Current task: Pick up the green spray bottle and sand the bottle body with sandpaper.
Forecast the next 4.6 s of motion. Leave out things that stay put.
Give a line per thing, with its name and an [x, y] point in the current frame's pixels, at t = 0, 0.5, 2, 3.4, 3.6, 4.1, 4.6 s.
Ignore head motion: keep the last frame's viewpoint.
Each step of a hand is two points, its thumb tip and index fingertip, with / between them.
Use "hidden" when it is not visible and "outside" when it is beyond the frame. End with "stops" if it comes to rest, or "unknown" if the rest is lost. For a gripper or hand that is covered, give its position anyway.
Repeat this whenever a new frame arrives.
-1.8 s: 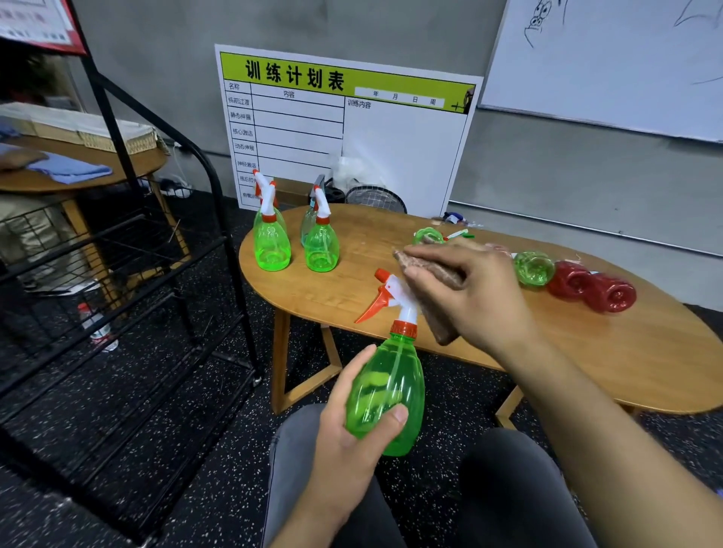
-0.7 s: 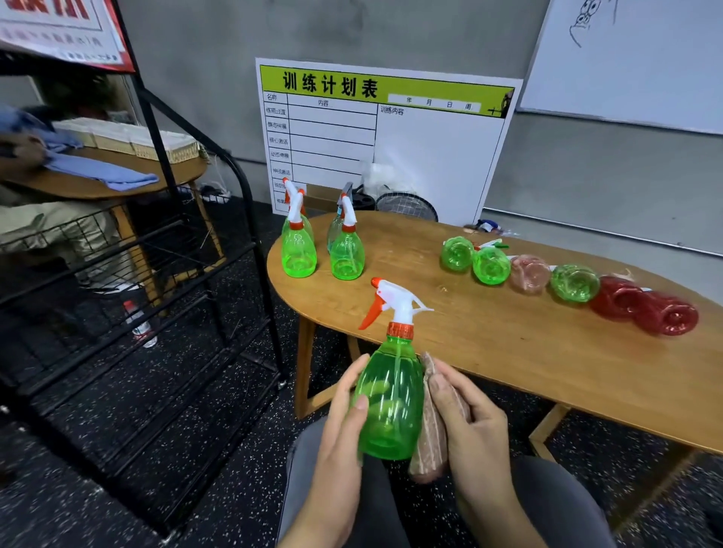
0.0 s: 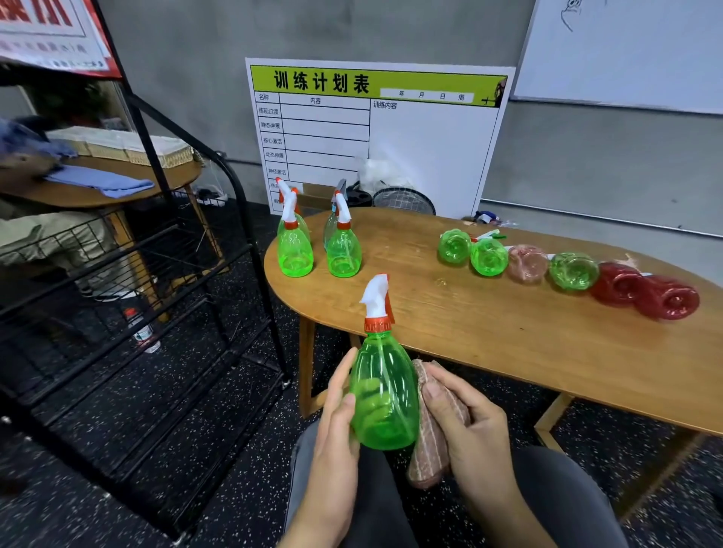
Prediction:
green spray bottle with orange trigger: [383, 373] [385, 381] [388, 388] [378, 382] [381, 385] [385, 359] [481, 171]
folded brown sanding cloth: [432, 427] [435, 426] [428, 319] [453, 310] [443, 312] [436, 381] [596, 171]
left hand: [365, 389]/[363, 352] [373, 390]/[367, 351] [406, 411]/[375, 357] [396, 412]/[367, 350] [400, 416]/[372, 353] [408, 378]/[363, 323] [528, 225]/[467, 107]
right hand: [427, 393]/[423, 367] [427, 399]/[421, 372] [407, 310]/[405, 285] [437, 299]/[440, 273] [428, 303]/[426, 279] [415, 366]/[405, 338] [575, 119]/[581, 84]

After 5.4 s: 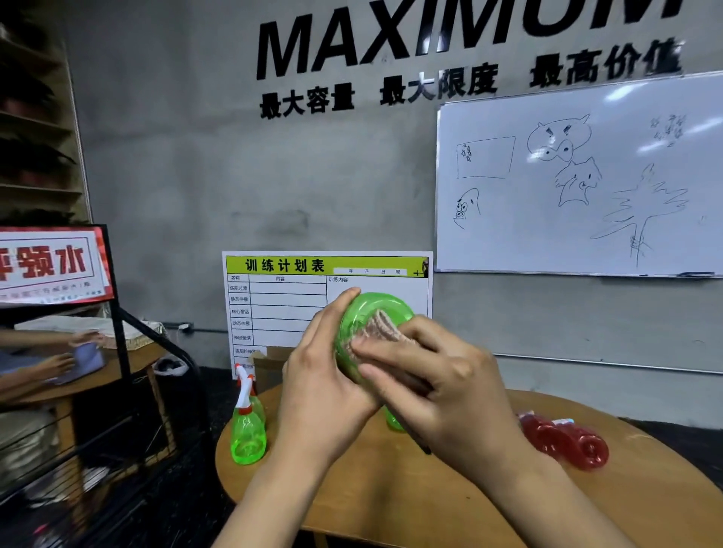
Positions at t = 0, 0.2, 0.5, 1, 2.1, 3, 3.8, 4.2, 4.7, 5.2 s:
green spray bottle with orange trigger: [367, 325] [364, 337] [363, 353] [363, 348] [333, 427] [337, 408] [338, 397] stops
green spray bottle with orange trigger: [393, 419] [393, 419] [393, 419] [393, 419] [393, 419] [393, 419] [393, 419] [393, 419] [399, 410] [388, 391]
folded brown sanding cloth: [390, 345] [421, 361] [401, 338] [409, 346] [375, 477] [364, 441] [373, 443] [422, 453] [436, 455] [424, 444]
left hand: [386, 366]/[362, 291] [397, 373]/[354, 296] [403, 381]/[370, 305] [398, 382]/[355, 304] [352, 466]/[317, 412] [350, 435]/[322, 408] [356, 428]/[321, 403] [406, 431]/[380, 386] [408, 427]/[399, 393] [391, 420]/[373, 396]
right hand: [367, 363]/[358, 340] [399, 369]/[388, 346] [378, 343]/[370, 321] [388, 348]/[382, 326] [366, 450]/[362, 438] [359, 430]/[358, 417] [370, 431]/[369, 420] [417, 441]/[417, 430] [431, 443]/[433, 431] [426, 427]/[425, 418]

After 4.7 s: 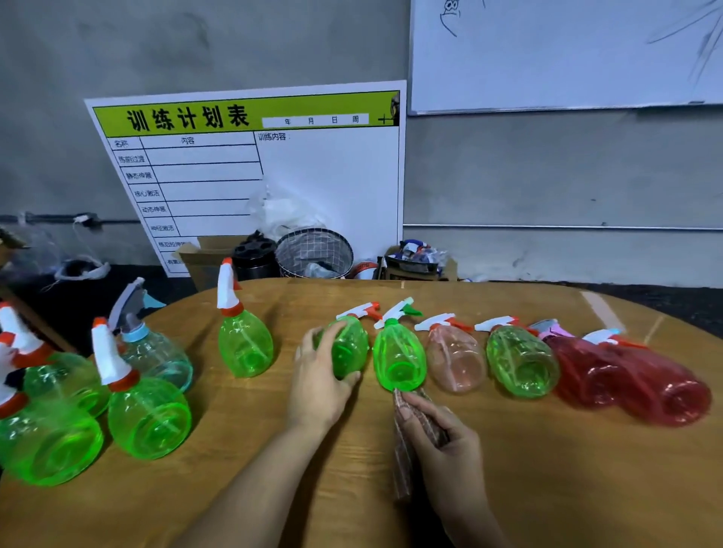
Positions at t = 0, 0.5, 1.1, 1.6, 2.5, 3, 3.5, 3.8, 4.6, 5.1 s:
green spray bottle with orange trigger: [347, 343] [314, 337] outside hidden outside hidden outside hidden outside outside
folded brown sanding cloth: [409, 441] [385, 443] outside hidden hidden hidden hidden hidden hidden hidden
left hand: [361, 374]/[344, 320] [314, 405]/[273, 361] outside unknown
right hand: [400, 415]/[403, 396] [389, 404]/[386, 388] outside unknown

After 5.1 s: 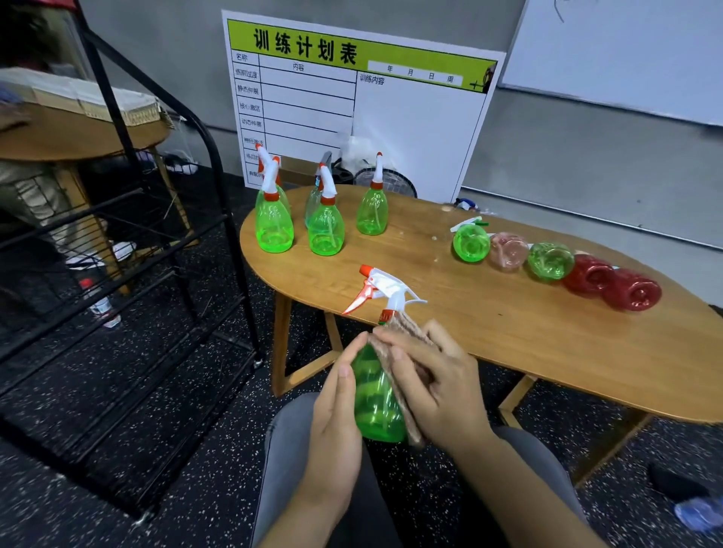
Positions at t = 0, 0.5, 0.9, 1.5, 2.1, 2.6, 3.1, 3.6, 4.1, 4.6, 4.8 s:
green spray bottle with orange trigger: [380, 373] [388, 373] [386, 360] [400, 370] [393, 360] [384, 359] [381, 370] [384, 364] [386, 381] [391, 374] [374, 368]
folded brown sanding cloth: [401, 367] [414, 360] [390, 400] [431, 346] [399, 402] [389, 392] [404, 360] [431, 363] [411, 363] [424, 346] [398, 365]
left hand: [350, 362]/[371, 335] [346, 360]/[379, 339] [335, 351]/[374, 334] [386, 379]/[386, 332] [364, 365]/[381, 332] [351, 362]/[377, 332] [347, 352]/[376, 329] [411, 380]/[377, 326] [367, 368]/[384, 333] [364, 362]/[382, 329] [352, 359]/[368, 327]
right hand: [396, 344]/[378, 324] [414, 329]/[396, 312] [372, 417]/[355, 400] [436, 313]/[419, 294] [384, 418]/[365, 399] [375, 405]/[352, 390] [391, 364]/[373, 340] [433, 336]/[418, 307] [400, 360]/[382, 336] [420, 323]/[404, 296] [385, 359]/[368, 337]

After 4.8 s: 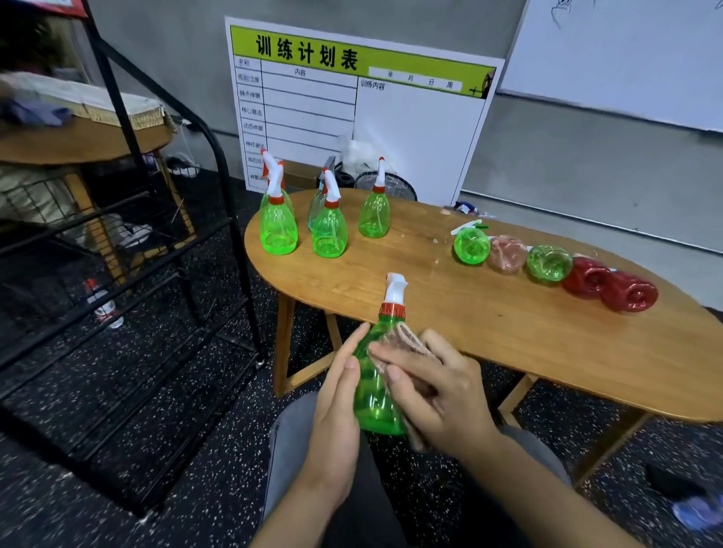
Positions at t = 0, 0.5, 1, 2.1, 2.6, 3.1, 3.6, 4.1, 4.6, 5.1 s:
green spray bottle with orange trigger: [381, 367] [390, 369] [386, 358] [392, 373] [391, 354] [388, 356] [381, 357] [382, 364] stops
folded brown sanding cloth: [404, 364] [419, 341] [398, 394] [425, 345] [401, 391] [399, 383] [428, 355] [406, 364] [410, 344] [416, 355]
left hand: [360, 358]/[375, 328] [365, 355]/[377, 326] [352, 354]/[371, 327] [371, 366]/[387, 333] [361, 362]/[377, 331] [362, 364]/[379, 330] [383, 367]/[373, 324] [364, 366]/[375, 330] [370, 355]/[377, 326] [370, 364]/[381, 330]
right hand: [392, 358]/[375, 337] [413, 320]/[400, 297] [385, 407]/[365, 387] [424, 327]/[408, 301] [387, 406]/[369, 385] [384, 396]/[367, 374] [424, 323]/[409, 299] [396, 371]/[375, 344] [405, 325]/[388, 305] [408, 349]/[390, 322]

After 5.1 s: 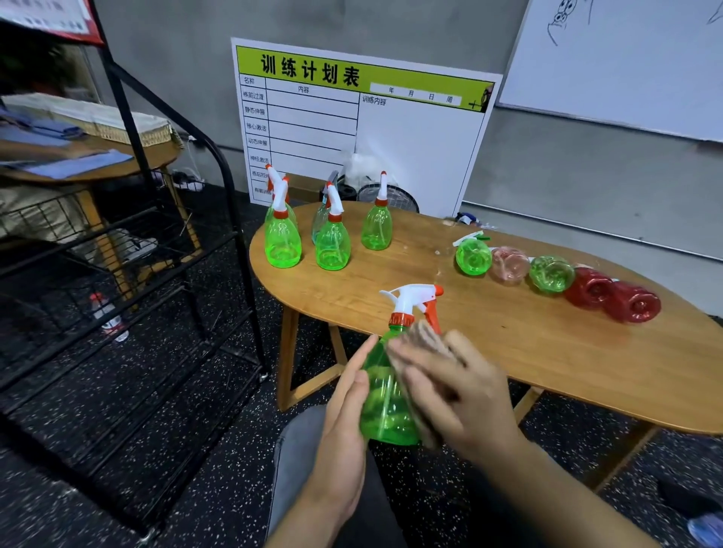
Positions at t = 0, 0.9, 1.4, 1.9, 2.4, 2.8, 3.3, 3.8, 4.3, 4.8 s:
green spray bottle with orange trigger: [390, 379] [387, 365] [381, 369] [387, 373] [382, 370] [382, 359] [394, 366] [390, 378] [395, 371] [388, 362]
folded brown sanding cloth: [419, 367] [437, 352] [402, 375] [407, 345] [408, 366] [386, 400] [443, 383] [415, 361] [443, 380] [396, 408]
left hand: [374, 376]/[385, 342] [391, 374]/[368, 329] [371, 377]/[374, 334] [375, 375]/[378, 334] [369, 365]/[373, 333] [363, 370]/[368, 335] [392, 378]/[377, 331] [378, 379]/[383, 338] [375, 376]/[384, 336] [366, 370]/[376, 334]
right hand: [412, 361]/[393, 334] [440, 332]/[426, 302] [394, 370]/[373, 345] [403, 330]/[387, 309] [406, 357]/[385, 335] [376, 417]/[353, 397] [450, 360]/[436, 336] [407, 353]/[388, 334] [442, 365]/[423, 335] [383, 425]/[362, 405]

